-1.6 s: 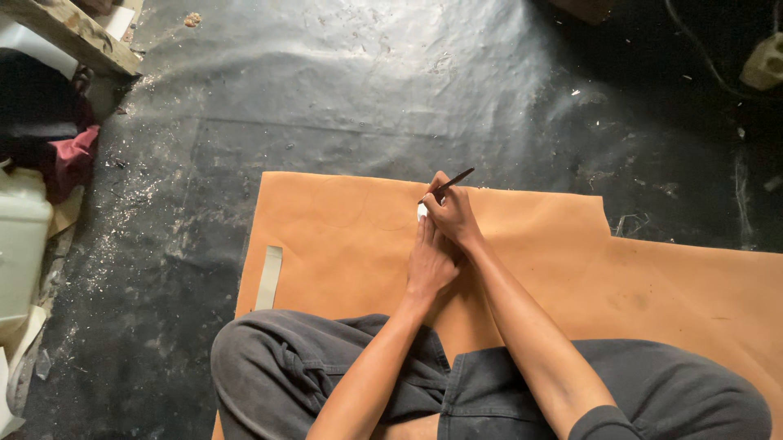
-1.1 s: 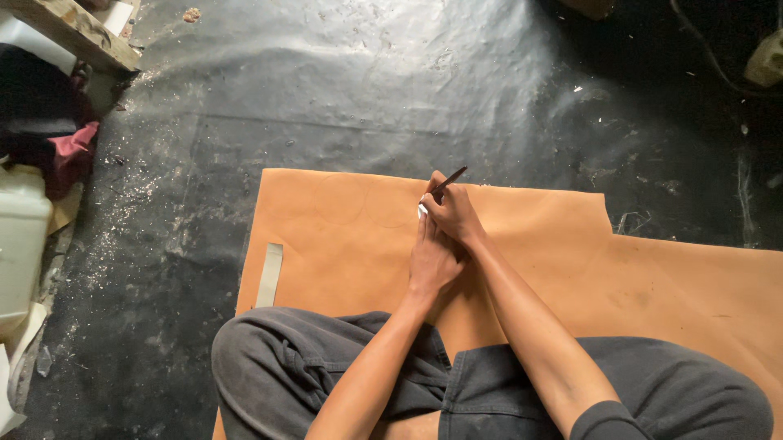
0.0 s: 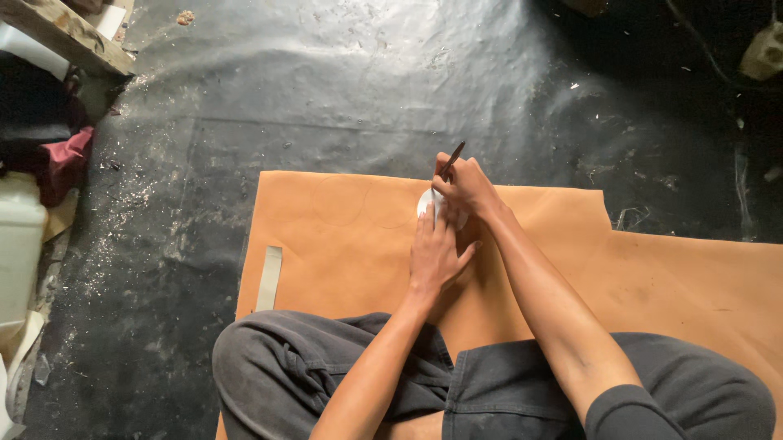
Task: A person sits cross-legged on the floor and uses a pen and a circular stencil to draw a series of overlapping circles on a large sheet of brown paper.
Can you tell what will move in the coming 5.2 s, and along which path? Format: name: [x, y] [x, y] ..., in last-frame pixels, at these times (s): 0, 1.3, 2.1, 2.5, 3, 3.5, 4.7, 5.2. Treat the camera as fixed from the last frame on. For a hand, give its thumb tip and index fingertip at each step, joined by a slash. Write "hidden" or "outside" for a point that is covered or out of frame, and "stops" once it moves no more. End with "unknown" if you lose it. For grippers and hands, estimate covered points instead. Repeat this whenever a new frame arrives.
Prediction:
black pen: [449, 164] [487, 199] [471, 213] [461, 217] [498, 185] [424, 188] [458, 186] [456, 186]
left hand: [478, 254]/[455, 214] [451, 239]/[458, 218] [442, 234]/[455, 222] [441, 235]/[447, 227] [471, 240]/[460, 217] [487, 248]/[469, 245] [485, 253]/[462, 226] [486, 253]/[466, 233]
right hand: [432, 187]/[438, 184] [472, 221]/[478, 219] [453, 238]/[456, 235] [440, 241]/[443, 238] [471, 208]/[475, 211] [414, 223]/[426, 222] [440, 203]/[438, 201] [437, 204]/[436, 202]

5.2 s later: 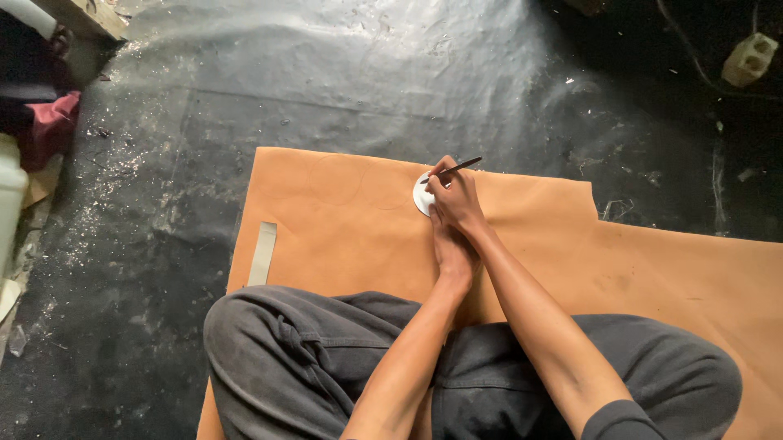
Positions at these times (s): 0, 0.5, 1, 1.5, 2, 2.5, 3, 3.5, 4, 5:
black pen: [453, 169] [443, 173] [439, 172] [430, 180] [425, 191] [489, 152] [537, 220] [503, 238] [499, 233] [507, 219]
white circular stencil: [436, 194] [437, 196] [437, 196] [438, 195] [438, 193] [459, 199] [505, 201] [506, 204] [506, 199] [501, 200]
left hand: [479, 235]/[460, 215] [477, 235]/[462, 214] [475, 236]/[458, 213] [485, 233]/[465, 223] [483, 229]/[465, 223] [507, 244]/[481, 206] [505, 262]/[524, 230] [482, 273]/[466, 233] [489, 272]/[476, 228] [482, 253]/[491, 220]
right hand: [433, 186]/[432, 184] [425, 191]/[426, 188] [422, 191]/[423, 190] [418, 207]/[423, 205] [426, 220]/[434, 218] [463, 177]/[457, 174] [530, 221]/[514, 213] [505, 236]/[490, 221] [494, 228]/[488, 217] [492, 224]/[498, 210]

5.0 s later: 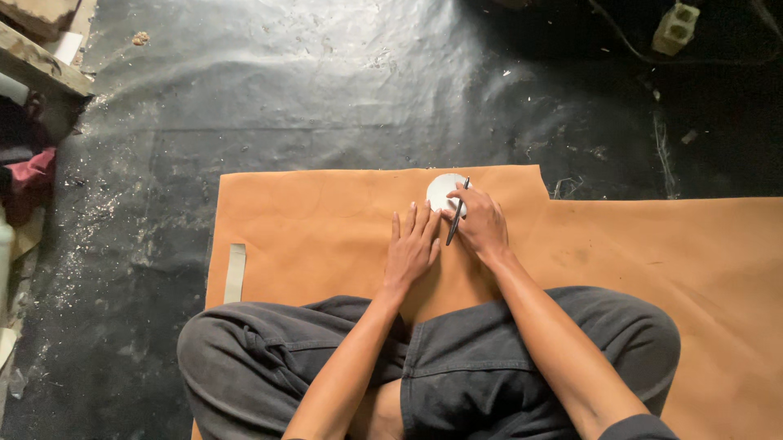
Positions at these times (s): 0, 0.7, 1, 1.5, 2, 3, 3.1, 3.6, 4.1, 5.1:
black pen: [458, 213] [456, 217] [454, 219] [453, 207] [476, 203] [478, 156] [473, 156] [466, 151] [463, 155] [486, 172]
left hand: [440, 248]/[442, 216] [442, 250]/[429, 221] [441, 244]/[428, 220] [447, 235]/[446, 199] [466, 231]/[453, 200] [474, 232]/[458, 199] [474, 230]/[458, 196] [470, 218]/[455, 196] [467, 215]/[456, 195] [455, 222]/[458, 203]
right hand: [444, 219]/[449, 205] [441, 223]/[444, 211] [442, 220]/[446, 217] [443, 219]/[448, 215] [464, 203]/[462, 200] [463, 176]/[457, 172] [459, 175]/[454, 171] [451, 172]/[452, 172] [450, 174]/[451, 174] [476, 194]/[479, 194]

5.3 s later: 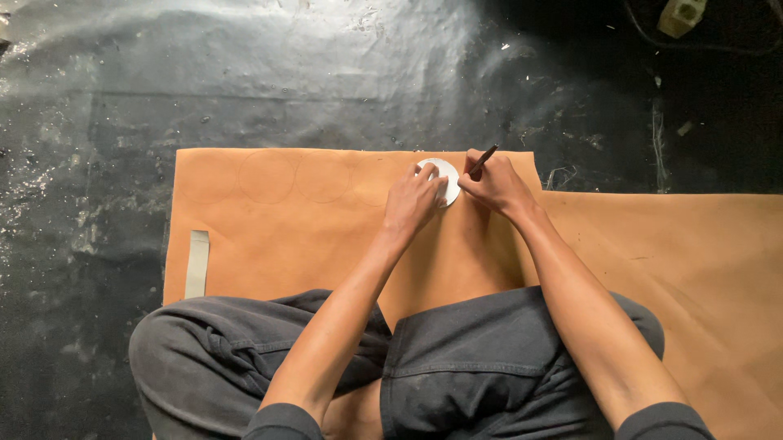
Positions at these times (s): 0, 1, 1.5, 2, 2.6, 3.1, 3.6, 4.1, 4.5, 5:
black pen: [480, 163] [459, 183] [450, 189] [444, 188] [438, 139] [415, 163] [413, 180] [411, 171] [406, 160] [422, 142]
left hand: [442, 210]/[446, 191] [433, 207]/[439, 197] [432, 208]/[438, 199] [433, 208]/[433, 204] [470, 214]/[449, 192] [471, 216]/[457, 212] [466, 218]/[457, 225] [469, 219]/[458, 223] [469, 216]/[456, 220] [475, 220]/[449, 197]
right hand: [467, 187]/[471, 187] [447, 211]/[448, 207] [436, 215]/[432, 207] [431, 212]/[433, 210] [425, 168]/[429, 168] [413, 198]/[418, 196] [412, 208]/[430, 208] [406, 205]/[424, 203] [399, 189]/[411, 184] [413, 166]/[418, 165]

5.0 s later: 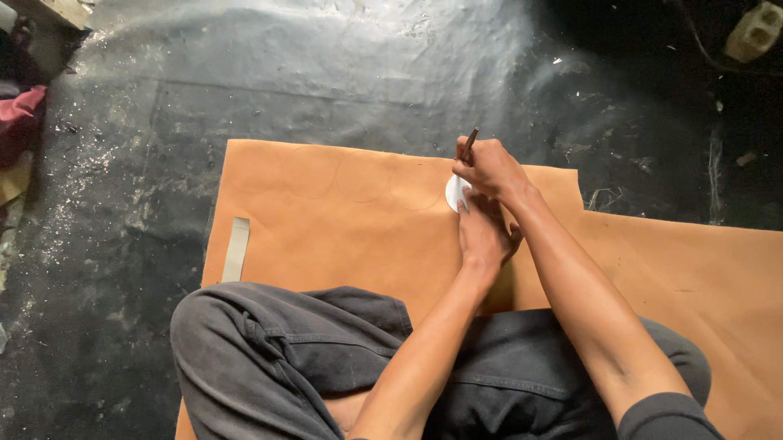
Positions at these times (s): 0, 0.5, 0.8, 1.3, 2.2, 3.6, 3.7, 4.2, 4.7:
black pen: [467, 149] [556, 147] [617, 190] [561, 204] [576, 211] [599, 159] [596, 160] [589, 159] [597, 169]
white circular stencil: [470, 192] [473, 190] [510, 193] [531, 188] stops
left hand: [514, 232]/[487, 206] [502, 226]/[490, 194] [533, 236]/[530, 196] [526, 249]/[537, 210] [541, 235]/[546, 193] [558, 243]/[550, 195] [558, 243]/[550, 195] [557, 245]/[549, 195] [544, 222]/[550, 196]
right hand: [455, 172]/[461, 171] [541, 159]/[529, 159] [598, 192]/[579, 188] [557, 209]/[543, 202] [574, 211]/[559, 208] [574, 174]/[571, 173] [572, 173]/[569, 174] [567, 172]/[564, 175] [577, 187]/[578, 191]

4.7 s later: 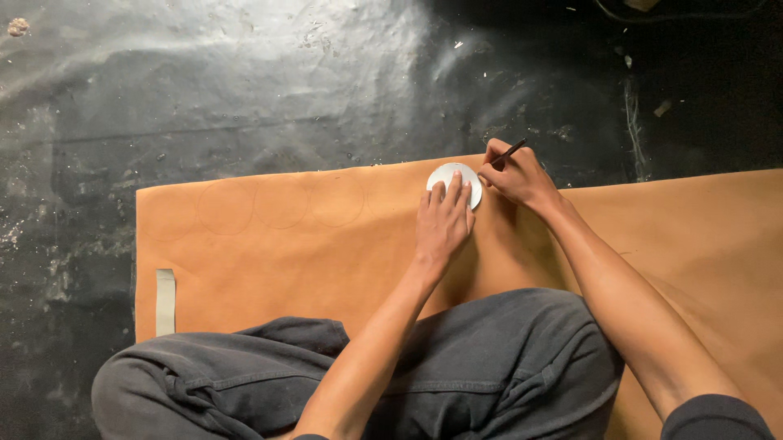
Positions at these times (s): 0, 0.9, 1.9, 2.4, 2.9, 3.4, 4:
black pen: [504, 155] [494, 183] [497, 153] [439, 180] [439, 179] [433, 167] [446, 142]
left hand: [468, 216]/[470, 188] [459, 210]/[468, 196] [474, 206]/[471, 194] [494, 222]/[476, 218] [491, 220]/[477, 224] [492, 222]/[471, 210] [495, 228]/[469, 195]
right hand: [488, 176]/[491, 180] [484, 208]/[484, 211] [473, 178]/[476, 181] [432, 210]/[438, 208] [432, 209]/[438, 204] [426, 197]/[435, 195] [436, 167]/[443, 166]

